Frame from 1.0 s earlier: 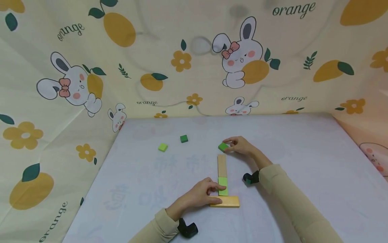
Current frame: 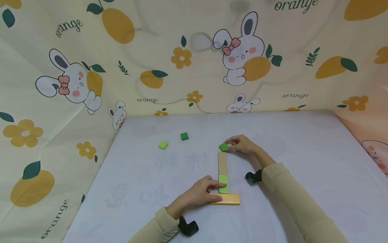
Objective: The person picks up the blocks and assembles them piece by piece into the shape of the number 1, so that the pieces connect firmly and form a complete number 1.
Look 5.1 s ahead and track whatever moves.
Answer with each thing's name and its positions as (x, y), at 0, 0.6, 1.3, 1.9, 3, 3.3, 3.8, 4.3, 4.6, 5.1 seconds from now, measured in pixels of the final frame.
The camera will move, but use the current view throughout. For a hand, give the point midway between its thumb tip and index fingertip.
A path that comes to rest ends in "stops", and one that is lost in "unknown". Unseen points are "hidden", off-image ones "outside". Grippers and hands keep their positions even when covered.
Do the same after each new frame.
left hand: (228, 193) (228, 193) (226, 186) (215, 171) (196, 147) (193, 142) (188, 134) stops
right hand: (229, 146) (229, 147) (232, 154) (232, 177) (227, 191) stops

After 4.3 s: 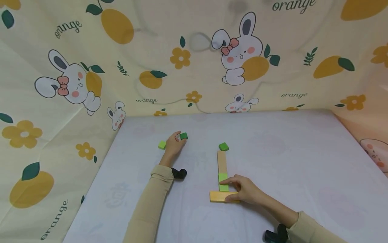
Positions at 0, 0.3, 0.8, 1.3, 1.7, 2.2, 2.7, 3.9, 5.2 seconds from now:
dark green square block: (184, 136) (184, 136) (185, 136) (188, 137) (191, 138) (196, 140) (202, 142) (215, 147) (216, 148)
left hand: (186, 135) (187, 136) (187, 137) (190, 137) (193, 138) (199, 140) (205, 142) (218, 147) (211, 145)

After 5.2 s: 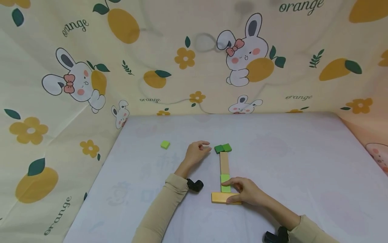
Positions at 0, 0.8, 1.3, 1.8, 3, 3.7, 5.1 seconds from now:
lime green square block: (166, 144) (166, 144) (166, 144) (165, 144) (175, 144) (190, 148) (209, 150)
left hand: (214, 146) (189, 142) (175, 141) (169, 143) (179, 145) (194, 149) (213, 151)

